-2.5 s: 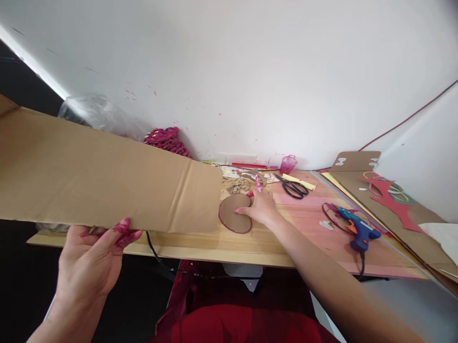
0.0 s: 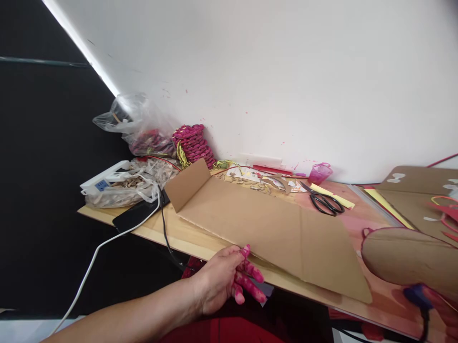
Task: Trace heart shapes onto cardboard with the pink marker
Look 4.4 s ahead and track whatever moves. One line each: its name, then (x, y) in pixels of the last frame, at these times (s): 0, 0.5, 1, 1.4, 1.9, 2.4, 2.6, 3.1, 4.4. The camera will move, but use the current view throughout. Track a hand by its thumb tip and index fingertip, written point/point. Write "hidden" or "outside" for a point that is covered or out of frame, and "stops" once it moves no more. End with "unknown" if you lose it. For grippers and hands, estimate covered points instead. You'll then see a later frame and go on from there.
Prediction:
long cardboard sheet: (261, 229) (261, 231) (247, 219) (246, 219) (243, 220) (259, 221) (270, 219) stops
heart-shaped cardboard template: hidden hidden (414, 254) (358, 246) (332, 245) (327, 251) (330, 251) stops
pink marker: hidden hidden hidden hidden (378, 241) (363, 241) (369, 242) (392, 263) (404, 271)
left hand: (254, 241)/(250, 259) (266, 257)/(267, 269) (246, 240)/(247, 243) (196, 188)/(186, 176) (180, 178)/(179, 172) (220, 192)/(221, 185) (254, 218)/(259, 211) (301, 270)/(319, 257) (309, 262)/(323, 261)

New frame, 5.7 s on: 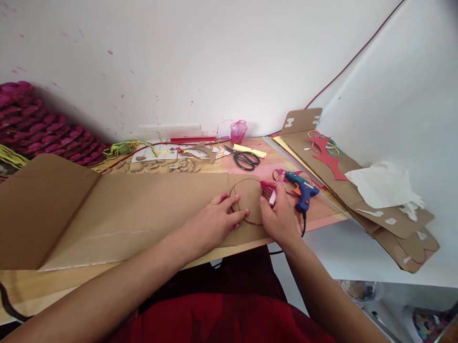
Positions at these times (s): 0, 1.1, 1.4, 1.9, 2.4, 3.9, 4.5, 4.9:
pink marker: (276, 191) (299, 218) (298, 218) (299, 218) (299, 218) (297, 211) (281, 183) (281, 184)
left hand: (238, 220)/(247, 212) (235, 221)/(250, 213) (239, 218)/(250, 214) (247, 215)/(247, 215) stops
right hand: (261, 195)/(262, 184) (278, 216)/(283, 204) (277, 217)/(282, 205) (278, 218)/(281, 206) (280, 219)/(281, 207) (278, 219)/(277, 205) (268, 188)/(267, 173) (267, 187)/(268, 172)

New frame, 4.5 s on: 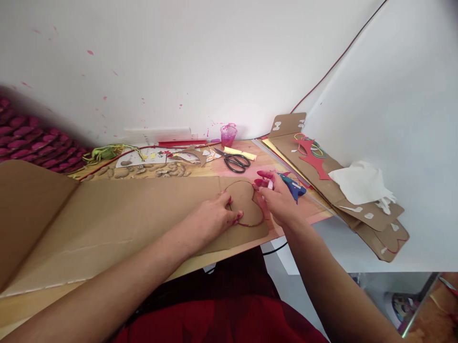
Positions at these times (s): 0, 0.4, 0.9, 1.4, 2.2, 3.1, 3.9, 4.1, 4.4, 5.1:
heart-shaped cardboard template: (243, 203) (244, 203) (244, 202) (245, 202) (234, 200) stops
pink marker: (270, 184) (271, 185) (270, 187) (270, 187) (245, 185) (243, 185) (240, 183) stops
bunch of cardboard scraps: (190, 155) (190, 155) (190, 155) (190, 155) (190, 155) (201, 151) (195, 124) (205, 137) (215, 138) (209, 138)
left hand: (240, 217)/(236, 220) (238, 219)/(239, 220) (241, 217)/(236, 220) (240, 217)/(239, 218) (212, 191)/(212, 195) (186, 160)/(196, 159) (193, 131)/(189, 133) (212, 155)/(204, 146) (224, 142)/(218, 146) (209, 153)/(202, 146)
right hand: (258, 190)/(257, 175) (257, 188)/(258, 174) (256, 188)/(258, 176) (255, 188)/(259, 177) (240, 199)/(230, 189) (238, 200)/(228, 195) (237, 201)/(227, 199) stops

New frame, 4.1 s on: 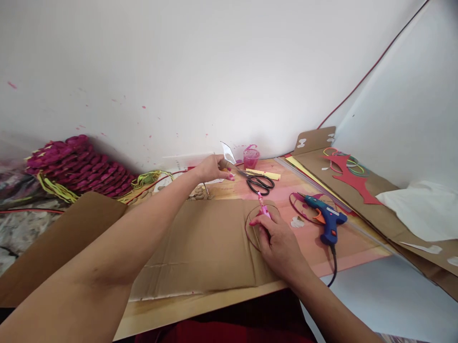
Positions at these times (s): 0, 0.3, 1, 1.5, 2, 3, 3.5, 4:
pink marker: (263, 208) (262, 209) (263, 210) (262, 209) (261, 209) (261, 208) (260, 212) (255, 200)
bunch of cardboard scraps: (228, 162) (237, 162) (232, 162) (234, 163) (231, 156) (232, 164) (290, 166) (322, 216)
left hand: (235, 179)/(227, 170) (247, 167)/(240, 169) (232, 176)/(225, 169) (234, 180)/(230, 172) (234, 174)/(229, 167) (238, 173)/(231, 171) (308, 197)/(298, 186) (299, 222)/(304, 221)
right hand: (262, 229)/(252, 226) (262, 230)/(252, 228) (263, 230)/(252, 228) (263, 231)/(252, 229) (262, 230)/(251, 227) (262, 231)/(250, 225) (256, 230)/(249, 222) (256, 230)/(250, 206)

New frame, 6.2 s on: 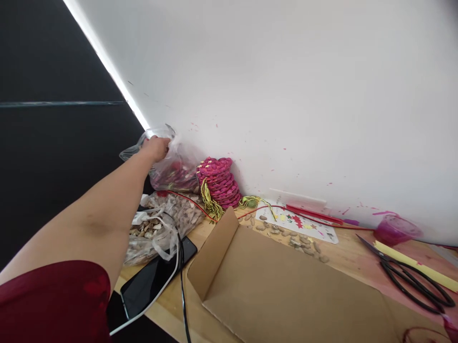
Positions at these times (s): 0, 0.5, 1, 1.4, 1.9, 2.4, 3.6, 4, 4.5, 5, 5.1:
heart-shaped cardboard template: (426, 337) (426, 337) (426, 337) (426, 337) (426, 337) outside stops
pink marker: hidden (452, 339) outside outside outside outside outside outside outside hidden hidden

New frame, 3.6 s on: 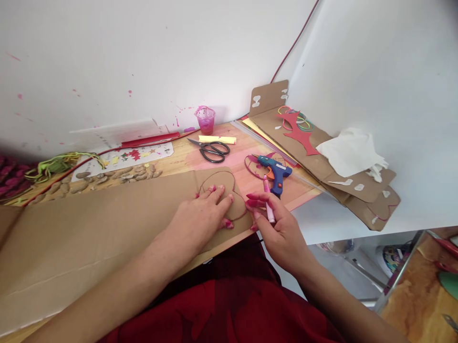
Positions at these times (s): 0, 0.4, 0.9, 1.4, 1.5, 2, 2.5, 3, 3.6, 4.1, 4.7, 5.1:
pink marker: (268, 203) (268, 204) (270, 204) (272, 200) (273, 200) (266, 178) (251, 170) (248, 167) (234, 140) (209, 93) (204, 106) (205, 97)
left hand: (228, 220)/(230, 200) (229, 220)/(230, 201) (228, 221)/(231, 200) (228, 218)/(230, 201) (228, 219)/(230, 200) (227, 219)/(231, 201) (230, 221)/(232, 199) (233, 220)/(232, 197) (249, 231)/(234, 196) (248, 227)/(235, 196) (247, 227)/(235, 196) unknown
right hand: (254, 211)/(248, 199) (253, 212)/(248, 201) (253, 210)/(249, 201) (256, 201)/(253, 196) (256, 201)/(253, 195) (251, 184)/(246, 174) (239, 177)/(235, 164) (239, 173)/(233, 161) (220, 129)/(224, 147) (203, 89)/(207, 95) (202, 111)/(205, 111) (200, 96)/(205, 101)

